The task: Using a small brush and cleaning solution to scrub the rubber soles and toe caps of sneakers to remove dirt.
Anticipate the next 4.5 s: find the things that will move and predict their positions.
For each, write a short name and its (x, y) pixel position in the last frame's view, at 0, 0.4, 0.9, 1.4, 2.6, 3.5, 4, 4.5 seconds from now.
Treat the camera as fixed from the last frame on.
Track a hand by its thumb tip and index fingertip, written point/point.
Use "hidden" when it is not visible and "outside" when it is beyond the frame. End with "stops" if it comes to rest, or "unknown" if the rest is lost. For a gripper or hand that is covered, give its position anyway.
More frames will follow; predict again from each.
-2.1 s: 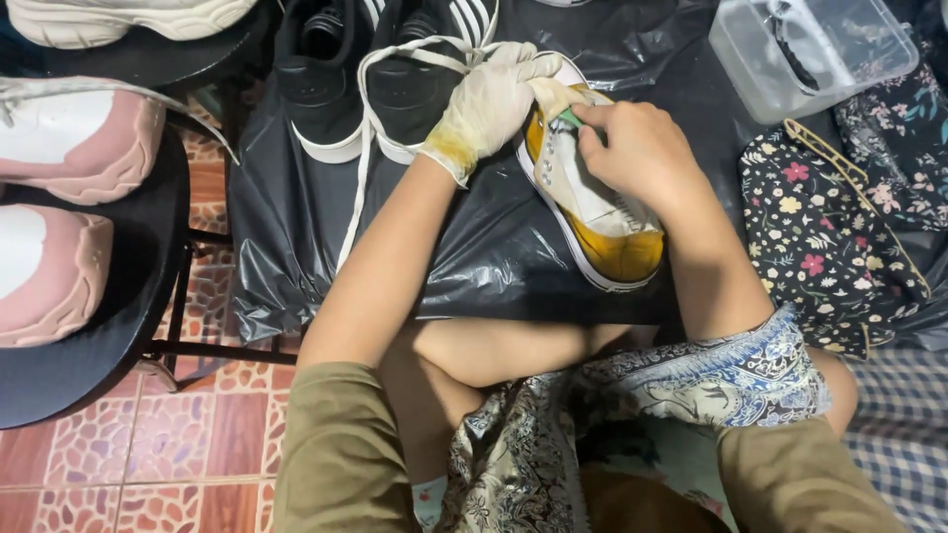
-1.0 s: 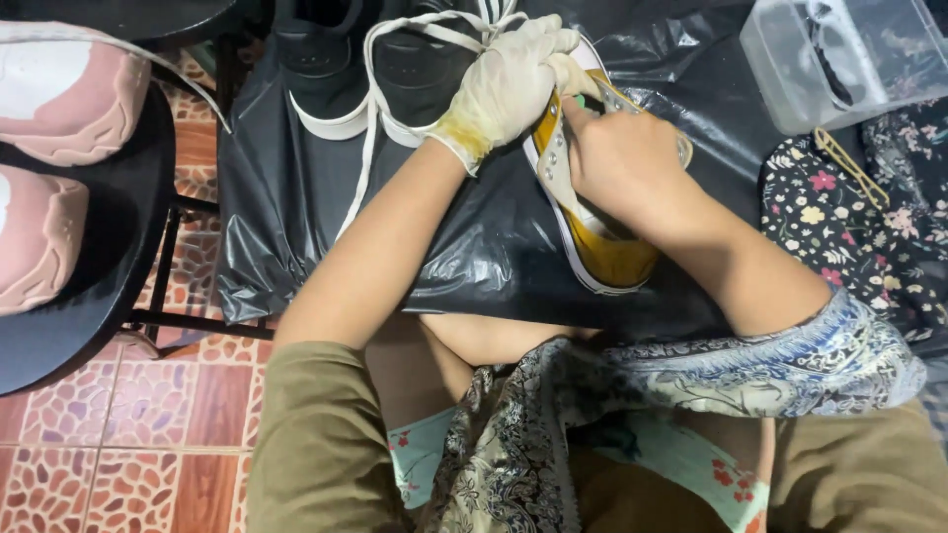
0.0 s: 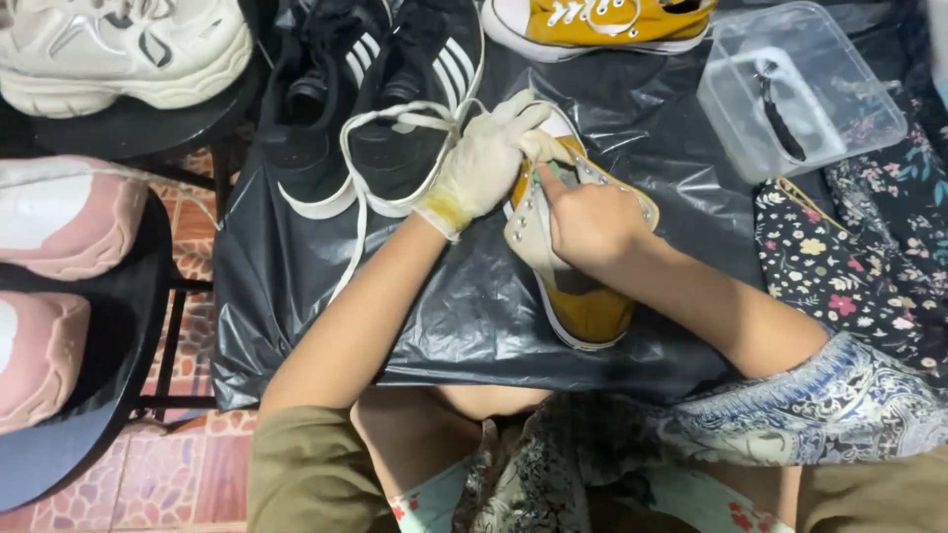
small green scrub brush: (561, 175) (559, 174) (560, 200) (576, 252) (587, 243) (582, 211) (572, 175) (575, 172)
left hand: (524, 139)/(549, 108) (533, 175)/(551, 119) (532, 161)/(544, 118) (536, 165)/(550, 112) (536, 178)/(538, 111) (546, 178)/(550, 122) (538, 173)/(540, 121) (537, 164)/(539, 117)
right hand: (566, 213)/(543, 164) (557, 211)/(545, 178) (589, 242)/(565, 198) (613, 299)/(605, 285) (588, 308)/(596, 301) (596, 264)/(590, 239) (565, 205)/(565, 182) (568, 203)/(568, 174)

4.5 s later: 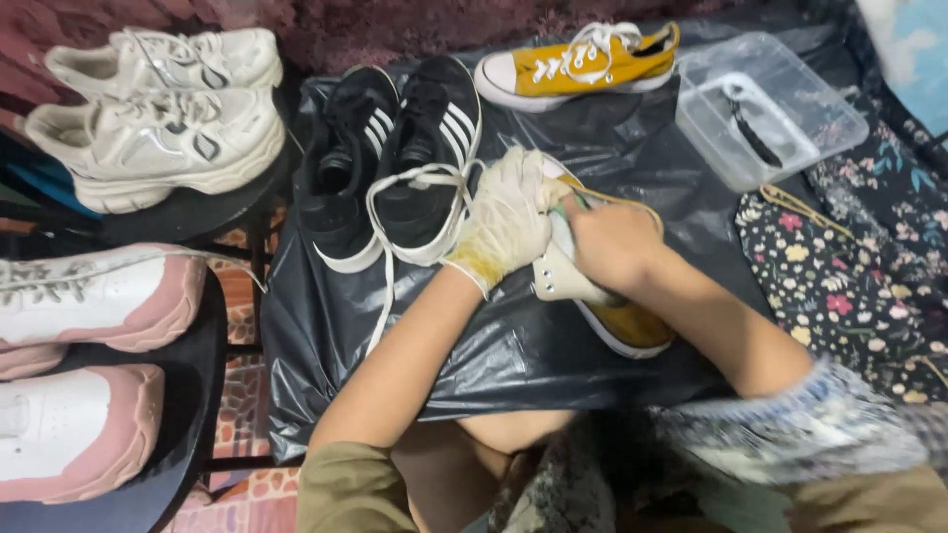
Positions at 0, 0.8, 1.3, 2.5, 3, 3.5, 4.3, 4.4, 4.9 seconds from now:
small green scrub brush: (578, 207) (572, 203) (564, 227) (561, 200) (561, 210) (584, 238) (576, 219) (601, 264) (583, 236)
left hand: (543, 205)/(540, 165) (533, 213)/(535, 152) (543, 195)/(543, 153) (548, 186)/(550, 163) (550, 191)/(538, 153) (572, 187)/(553, 156) (546, 194)/(541, 150) stops
right hand: (576, 236)/(572, 209) (570, 228)/(567, 219) (575, 251)/(563, 245) (564, 219)/(548, 209) (575, 232)/(576, 233) (600, 270)/(608, 252) (595, 240)/(604, 242) (629, 301)/(635, 300) (593, 267)/(599, 265)

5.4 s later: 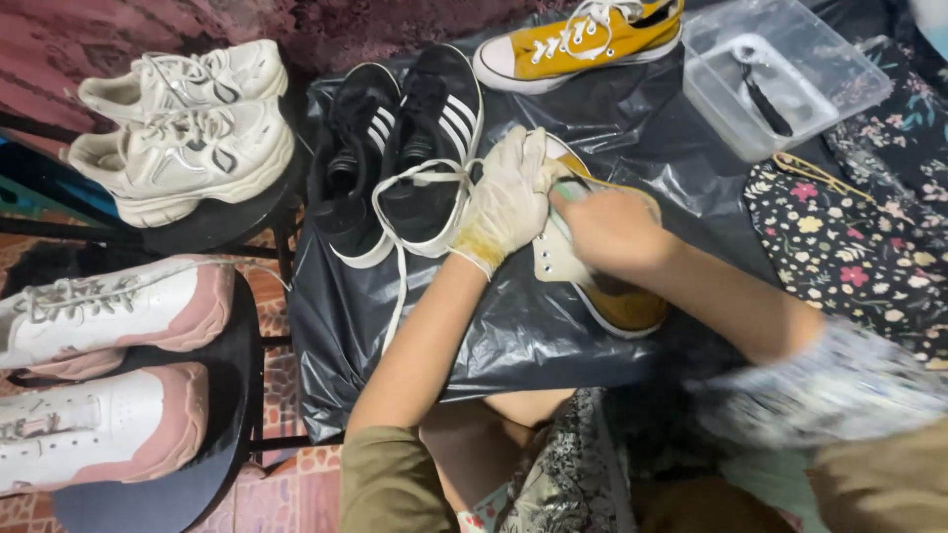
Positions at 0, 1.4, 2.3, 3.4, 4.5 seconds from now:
small green scrub brush: (570, 194) (565, 193) (573, 177) (600, 246) (560, 192)
right hand: (575, 225)/(577, 224) (562, 215)/(554, 205) (573, 200)/(561, 188) (629, 271)/(636, 270) (599, 217)/(572, 190)

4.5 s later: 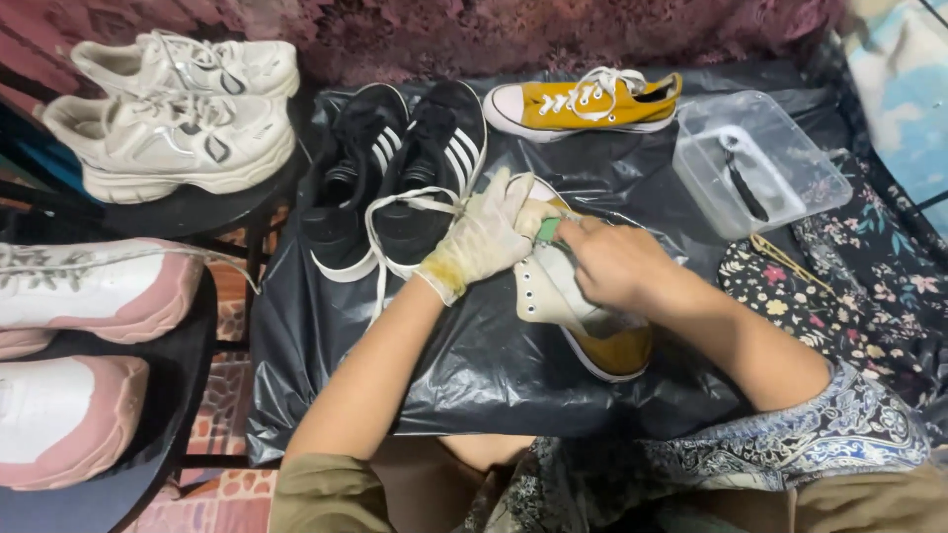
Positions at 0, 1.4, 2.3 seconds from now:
unlaced yellow canvas sneaker: (581, 281) (566, 273) (562, 272)
small green scrub brush: (551, 232) (549, 229) (554, 263)
left hand: (544, 214)/(540, 178) (534, 204)/(520, 167) (534, 202)/(518, 169)
right hand: (586, 263)/(563, 233) (576, 263)/(562, 249) (605, 299)/(599, 305)

